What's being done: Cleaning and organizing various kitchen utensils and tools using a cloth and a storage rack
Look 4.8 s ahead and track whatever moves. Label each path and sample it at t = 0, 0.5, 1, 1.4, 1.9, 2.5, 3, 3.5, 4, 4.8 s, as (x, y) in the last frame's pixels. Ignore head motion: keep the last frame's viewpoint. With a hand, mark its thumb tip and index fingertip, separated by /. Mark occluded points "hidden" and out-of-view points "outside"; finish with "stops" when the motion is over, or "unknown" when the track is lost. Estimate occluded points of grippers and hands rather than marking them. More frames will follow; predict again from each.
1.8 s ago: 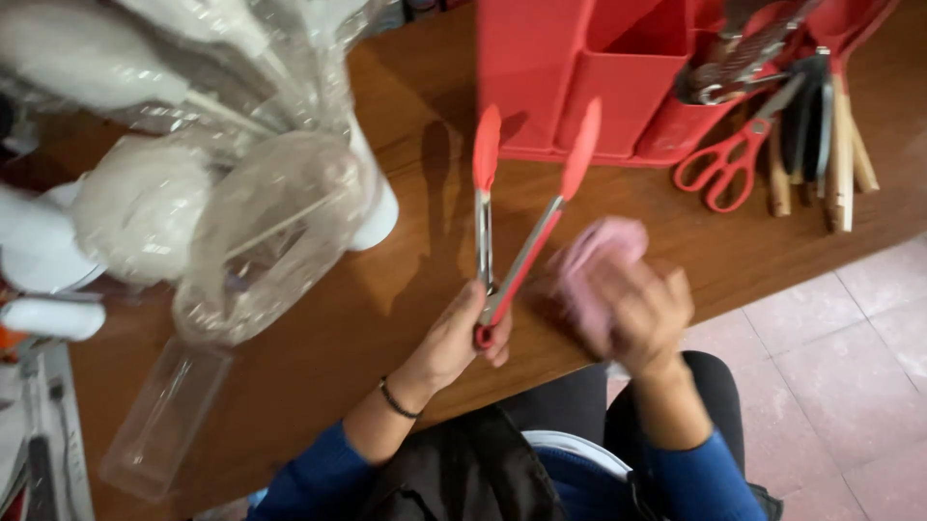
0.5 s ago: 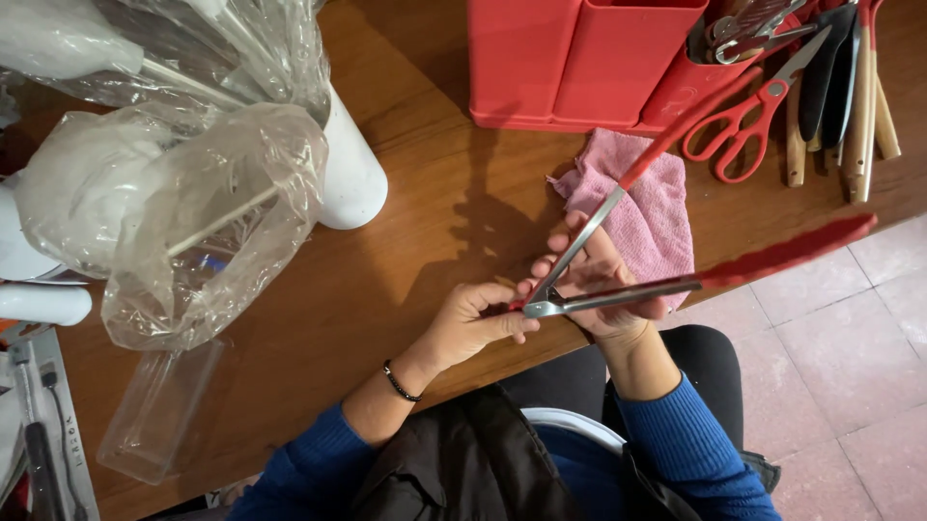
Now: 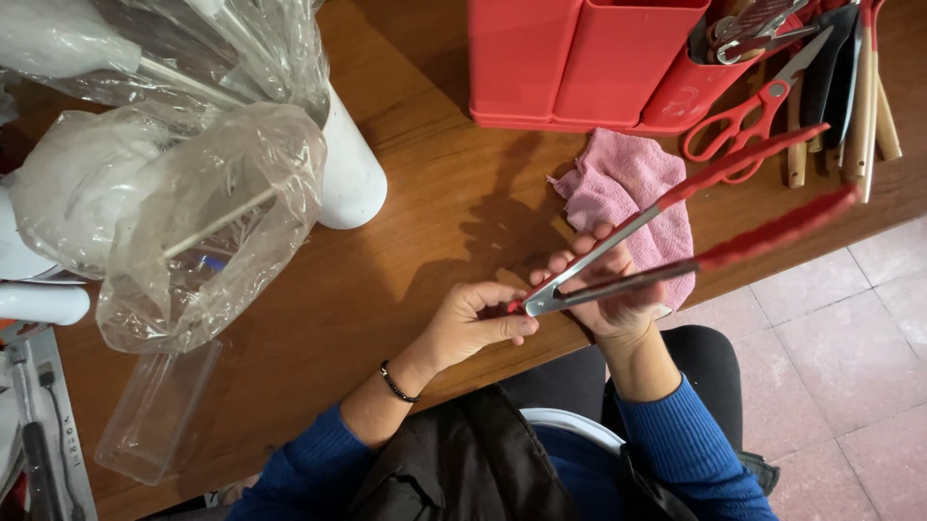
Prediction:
red and steel kitchen tongs: (674, 237) (651, 205) (626, 212) (614, 216) (609, 216) (608, 215) (620, 212) (607, 202) (497, 206) (469, 171)
left hand: (534, 328)/(534, 301) (535, 322)/(528, 279) (540, 311)/(530, 300) (535, 313)/(524, 308) (527, 305)/(519, 300) (527, 301)/(517, 296) (527, 302)/(517, 294) (529, 306)/(515, 285) (479, 239)/(530, 190) (391, 168)/(519, 158)
right hand: (665, 299)/(603, 229) (648, 240)/(606, 204) (637, 228)/(593, 214) (622, 220)/(584, 221) (613, 219)/(591, 223) (599, 218)/(592, 217) (598, 218)/(594, 217) (568, 215)/(597, 208) (482, 282)/(537, 210) (516, 300)/(507, 284)

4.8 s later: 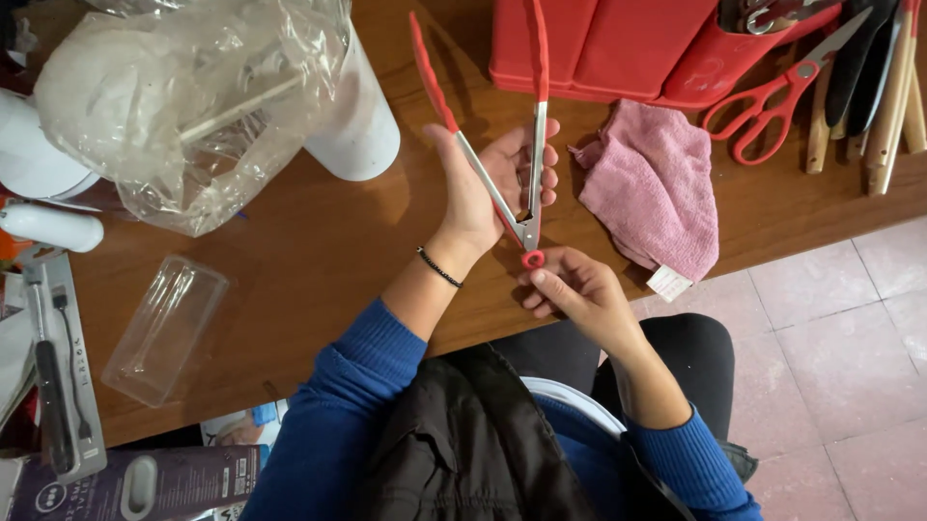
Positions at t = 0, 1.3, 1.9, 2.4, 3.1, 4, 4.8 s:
red and steel kitchen tongs: (500, 137) (487, 137) (494, 144) (486, 142) (518, 139) (486, 141) (512, 158)
left hand: (421, 126)/(553, 128) (443, 98)/(511, 141) (451, 99)/(526, 127) (444, 103)/(507, 139) (438, 118)/(573, 127) (448, 102)/(511, 123) (471, 112)/(548, 130)
right hand: (535, 275)/(526, 260) (529, 278)/(513, 274) (526, 286)/(514, 283) (528, 281)/(515, 285) (534, 271)/(520, 273) (520, 287)/(511, 290) (534, 278)/(528, 246)

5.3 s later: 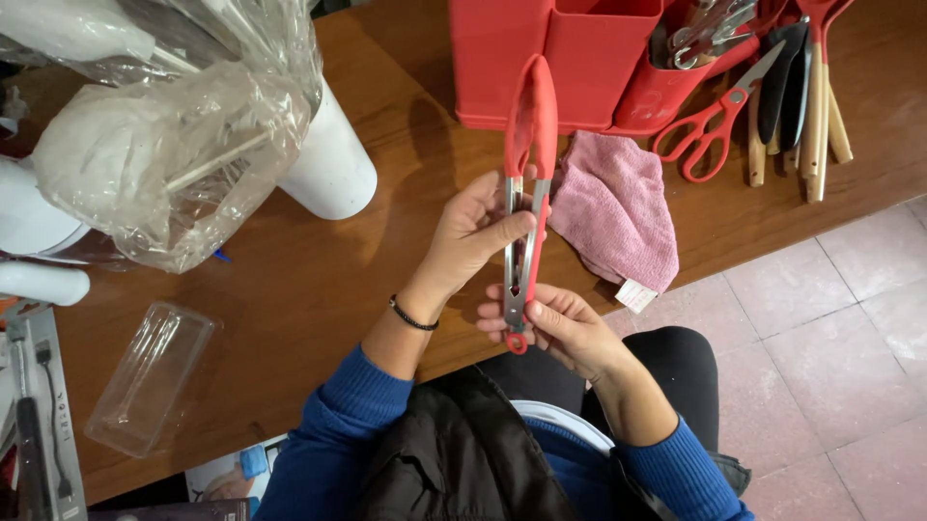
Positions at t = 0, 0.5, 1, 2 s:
red and steel kitchen tongs: (526, 200) (522, 196) (869, 177) (753, 76)
left hand: (536, 219)/(535, 170) (532, 227)/(510, 162) (546, 255)/(539, 203) (537, 228)/(540, 216)
right hand: (528, 306)/(491, 288) (529, 308)/(513, 270) (739, 233)/(798, 210) (692, 142)/(716, 110)

